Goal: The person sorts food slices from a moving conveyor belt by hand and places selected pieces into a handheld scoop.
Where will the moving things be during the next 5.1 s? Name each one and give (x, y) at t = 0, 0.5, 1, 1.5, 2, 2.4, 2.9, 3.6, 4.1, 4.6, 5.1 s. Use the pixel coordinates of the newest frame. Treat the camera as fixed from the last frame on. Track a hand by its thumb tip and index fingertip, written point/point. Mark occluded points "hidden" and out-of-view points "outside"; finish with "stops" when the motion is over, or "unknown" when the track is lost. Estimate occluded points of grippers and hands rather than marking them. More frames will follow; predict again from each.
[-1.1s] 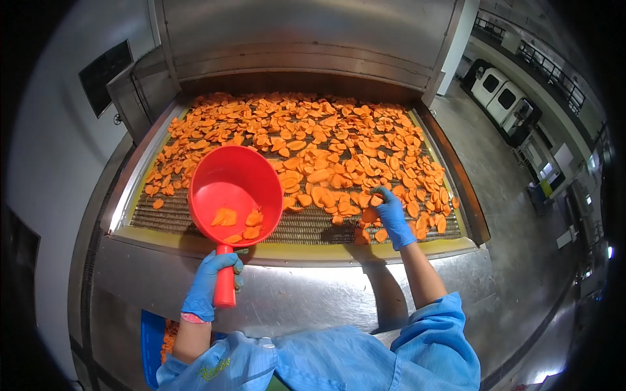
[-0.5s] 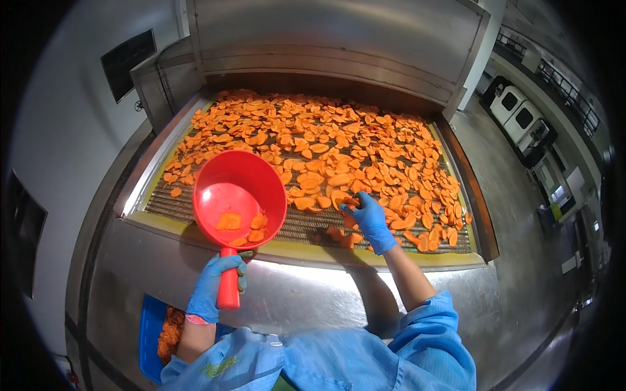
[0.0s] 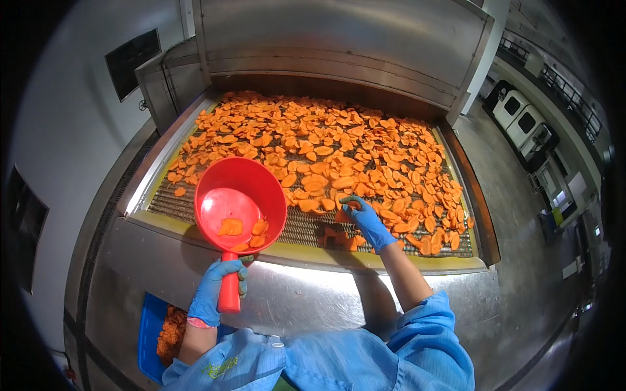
red plastic scoop: (240, 213) (236, 215) (227, 217) (215, 220) (217, 219) (210, 223) (207, 225) (201, 226) (190, 233) (198, 230) (220, 222)
small bunch of carrot slices: (245, 232) (242, 234) (235, 236) (225, 238) (227, 238) (221, 241) (218, 243) (213, 244) (204, 250) (211, 247) (223, 236)
large oval carrot slice: hidden hidden hidden hidden hidden hidden hidden (310, 204) (284, 217) (284, 217) hidden
left hand: (237, 263)/(242, 262) (234, 264)/(243, 262) (227, 268)/(234, 266) (217, 270)/(226, 267) (217, 271)/(229, 266) (212, 274)/(225, 269) (209, 275)/(222, 270) (204, 276)/(218, 271) (196, 281)/(209, 275) (202, 280)/(215, 275) (228, 277)/(229, 273)
right hand: (343, 211)/(342, 203) (351, 204)/(350, 199) (315, 204)/(314, 187) (321, 204)/(319, 193) (340, 226)/(342, 219) (347, 213)/(351, 213) (358, 211)/(359, 208) (320, 207)/(320, 202) (305, 242)/(297, 241) (306, 248)/(308, 240) (277, 221)/(269, 204)

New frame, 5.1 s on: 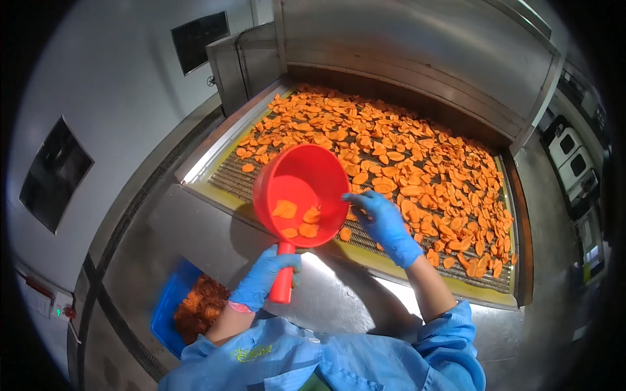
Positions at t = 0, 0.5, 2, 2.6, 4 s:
red plastic scoop: (300, 203) (323, 190) (290, 159) (264, 184) (200, 210)
small bunch of carrot slices: (298, 218) (319, 199) (349, 206) (345, 218) (345, 218)
left hand: (297, 258)/(296, 255) (316, 249)/(310, 250) (301, 212)/(289, 207) (271, 236)/(267, 230) (211, 263)/(217, 252)
right hand: (354, 214)/(350, 196) (317, 193)/(321, 184) (344, 192)/(340, 188) (358, 204)/(354, 195) (363, 227)/(362, 223)

